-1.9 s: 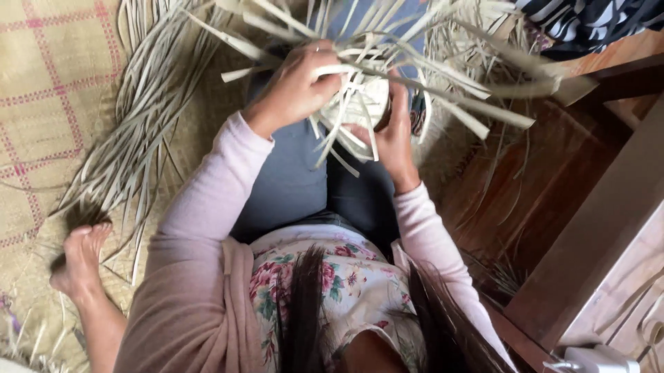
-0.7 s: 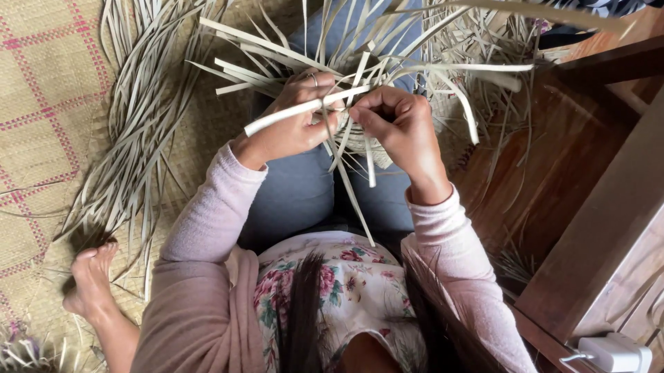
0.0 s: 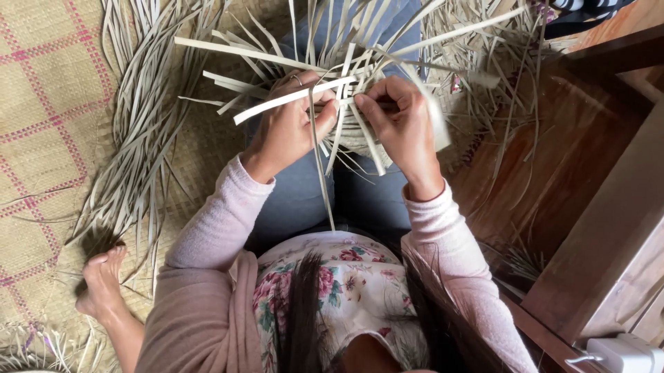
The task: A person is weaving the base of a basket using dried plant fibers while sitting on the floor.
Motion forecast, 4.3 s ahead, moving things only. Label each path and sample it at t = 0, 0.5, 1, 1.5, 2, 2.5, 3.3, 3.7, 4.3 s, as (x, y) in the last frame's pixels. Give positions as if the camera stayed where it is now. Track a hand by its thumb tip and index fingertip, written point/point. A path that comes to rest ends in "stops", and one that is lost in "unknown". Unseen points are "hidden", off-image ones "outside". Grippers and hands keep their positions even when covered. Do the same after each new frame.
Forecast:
left hand: (333, 106)/(328, 80) (341, 112)/(337, 122) (333, 114)/(331, 124) (336, 113)/(335, 123) (333, 112)/(334, 117) (337, 108)/(335, 119) (347, 122)/(342, 120) (331, 116)/(336, 120) (346, 117)/(345, 121)
right hand: (358, 102)/(364, 106) (353, 107)/(347, 104) (339, 118)/(342, 113) (345, 100)/(345, 103) (340, 131)/(334, 126) (348, 105)/(352, 102) (352, 105)/(360, 99) (349, 130)/(349, 135) (355, 103)/(361, 93)

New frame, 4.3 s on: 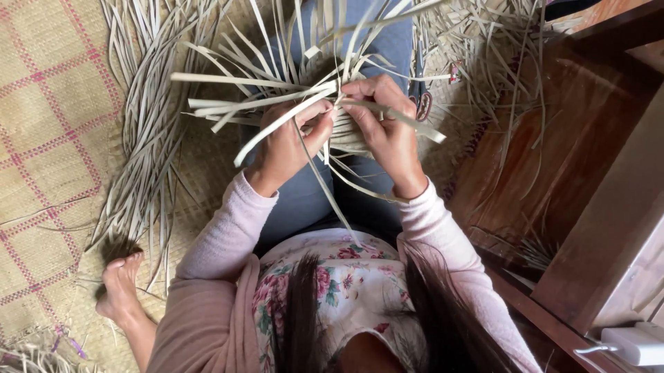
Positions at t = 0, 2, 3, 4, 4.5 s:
partly woven palm fiber basket: (338, 106) (334, 110) (320, 114) stops
left hand: (332, 116)/(331, 120) (61, 153)/(27, 138) (307, 136)/(304, 132) (312, 134)/(313, 127) (310, 131)/(311, 129)
right hand: (339, 101)/(344, 91) (321, 127)/(314, 122) (316, 132)/(318, 129) (327, 148)/(327, 139) (332, 125)/(334, 126)

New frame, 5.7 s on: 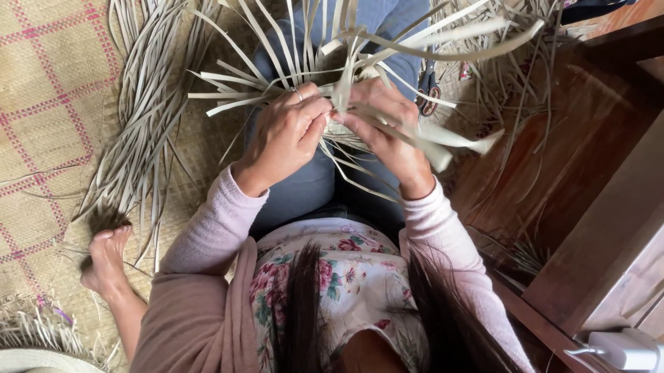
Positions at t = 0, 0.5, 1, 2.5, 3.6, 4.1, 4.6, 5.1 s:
partly woven palm fiber basket: (336, 104) (339, 105) (342, 106) (346, 103) (346, 102) (350, 101) (348, 103) (343, 111)
left hand: (320, 114)/(324, 121) (326, 115)/(325, 121) (329, 112)/(329, 122) (339, 114)/(338, 116) (340, 117)/(343, 107) (304, 62)/(245, 7) (338, 212)/(332, 211) (330, 118)/(315, 123)
right hand: (334, 114)/(338, 111) (350, 116)/(336, 119) (340, 108)/(349, 111) (351, 99)/(353, 100) (343, 111)/(339, 98) (336, 129)/(332, 110) (342, 120)/(344, 109) (336, 143)/(342, 146)

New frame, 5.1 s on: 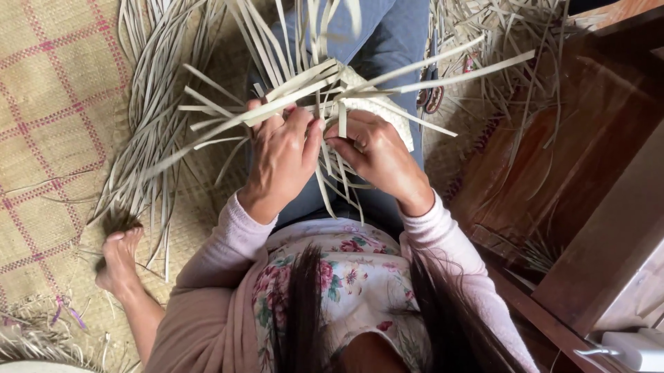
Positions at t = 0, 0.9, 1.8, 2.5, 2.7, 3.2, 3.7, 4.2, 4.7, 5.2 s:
left hand: (325, 120)/(311, 125) (323, 104)/(324, 112) (328, 122)/(323, 126) (322, 118)/(316, 124) (330, 120)/(327, 125) (323, 119)/(329, 123) (330, 119)/(322, 126) (326, 118)/(327, 122) (338, 120)/(336, 121) (340, 119)/(349, 120)
right hand: (331, 145)/(337, 147) (337, 126)/(326, 127) (346, 119)/(354, 122) (337, 132)/(331, 121) (341, 122)/(341, 115) (328, 135)/(329, 129) (337, 115)/(344, 119) (336, 137)/(334, 135) (358, 110)/(363, 110) (343, 117)/(353, 111)

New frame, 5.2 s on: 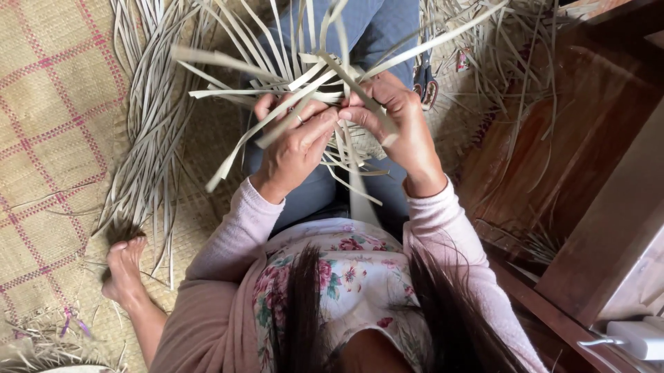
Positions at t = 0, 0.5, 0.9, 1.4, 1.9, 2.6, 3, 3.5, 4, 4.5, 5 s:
partly woven palm fiber basket: (334, 108) (333, 107) (330, 105) (325, 103) (312, 102) (311, 106) (306, 111) (311, 111) (328, 110) (329, 114) (324, 115)
left hand: (334, 115)/(343, 116) (332, 113)/(323, 106) (326, 111)/(323, 110) (273, 59)/(289, 57) (216, 267)/(244, 250) (296, 108)/(297, 106) (306, 97)/(303, 102) (327, 94)/(316, 93) (317, 97)/(306, 90) (312, 120)/(304, 117) (321, 125)/(306, 118)
right hand: (337, 113)/(346, 107) (348, 118)/(338, 120) (333, 115)/(334, 109) (325, 136)/(310, 127) (321, 122)/(316, 110) (325, 126)/(314, 112) (311, 127)/(314, 107) (331, 82)/(328, 82) outside (371, 99)/(359, 93) (317, 107)/(314, 100)

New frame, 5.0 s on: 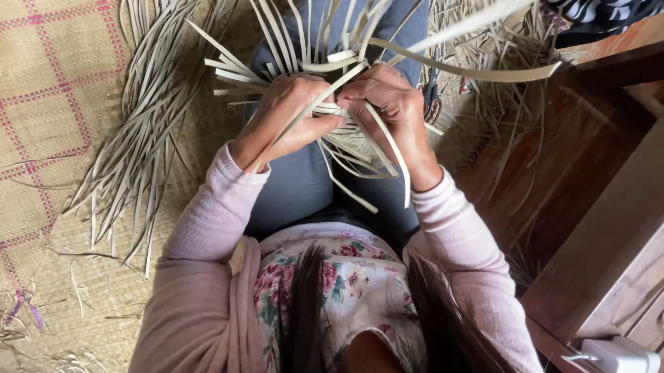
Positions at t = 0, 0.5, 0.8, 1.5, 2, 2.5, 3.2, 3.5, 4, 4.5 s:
left hand: (338, 124)/(324, 114) (334, 106)/(328, 88) (325, 110)/(326, 101) (328, 107)/(323, 110) (332, 124)/(333, 116) (329, 128)/(330, 118) (330, 115)/(333, 116) (335, 119)/(332, 118) (337, 120)/(338, 118) (330, 119)/(336, 118)
right hand: (341, 105)/(340, 97) (347, 120)/(358, 110) (343, 123)/(350, 106) (359, 102)/(346, 112) (347, 126)/(348, 123) (359, 118)/(360, 118) (355, 127)/(357, 112) (345, 118)/(346, 112) (347, 114)/(349, 107) (341, 117)/(347, 115)

